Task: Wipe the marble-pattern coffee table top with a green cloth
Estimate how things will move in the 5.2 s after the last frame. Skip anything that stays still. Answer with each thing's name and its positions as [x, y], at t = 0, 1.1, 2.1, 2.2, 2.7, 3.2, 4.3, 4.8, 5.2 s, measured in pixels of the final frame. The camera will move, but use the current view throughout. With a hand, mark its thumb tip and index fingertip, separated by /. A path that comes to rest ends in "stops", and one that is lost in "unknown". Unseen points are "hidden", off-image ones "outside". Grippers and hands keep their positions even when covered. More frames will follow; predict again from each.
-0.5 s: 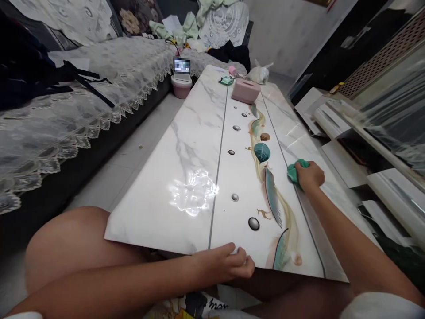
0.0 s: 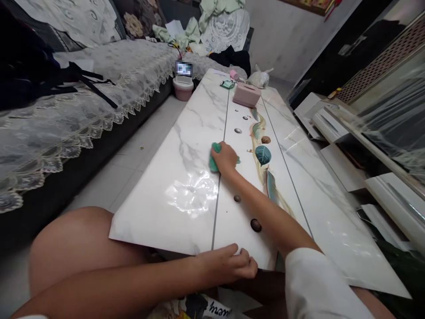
green cleaning cloth: [215, 157] [238, 157] [332, 197] [335, 199] [353, 213] [343, 206] [213, 165] [156, 195] [203, 186]
right hand: [214, 149]/[218, 149] [237, 150]/[241, 149] [334, 190]/[339, 190] [337, 192]/[343, 192] [354, 204]/[362, 204] [345, 195]/[358, 198] [209, 153]/[212, 156] [137, 184]/[150, 183] [201, 181]/[204, 172]

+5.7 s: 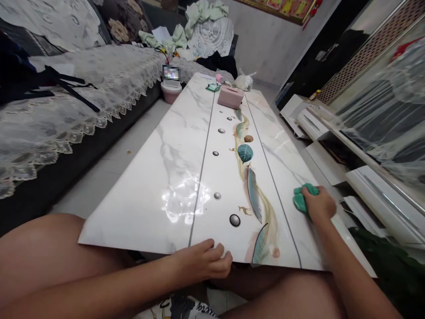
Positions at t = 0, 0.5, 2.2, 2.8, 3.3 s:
green cleaning cloth: [303, 198] [124, 200] [123, 219] [325, 231] [251, 228]
right hand: [298, 182]/[292, 180] [108, 195]/[121, 186] [102, 218]/[114, 200] [324, 217]/[329, 220] [250, 214]/[253, 214]

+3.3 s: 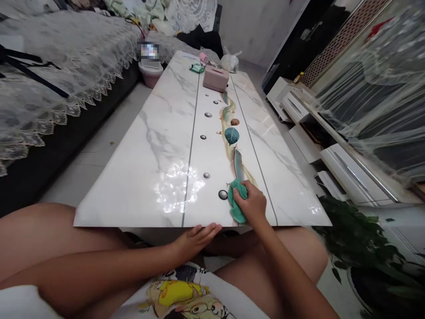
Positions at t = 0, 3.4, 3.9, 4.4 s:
green cleaning cloth: [237, 200] [88, 221] [134, 218] [190, 219]
right hand: [236, 189]/[239, 188] [75, 238]/[81, 214] [121, 224]/[130, 206] [190, 210]/[191, 202]

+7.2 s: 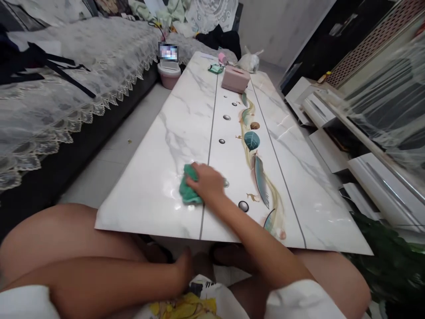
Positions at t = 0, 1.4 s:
green cleaning cloth: [191, 185] [193, 162]
left hand: [202, 258]/[196, 271] [192, 274]/[199, 276]
right hand: [190, 177]/[193, 171] [191, 156]/[195, 150]

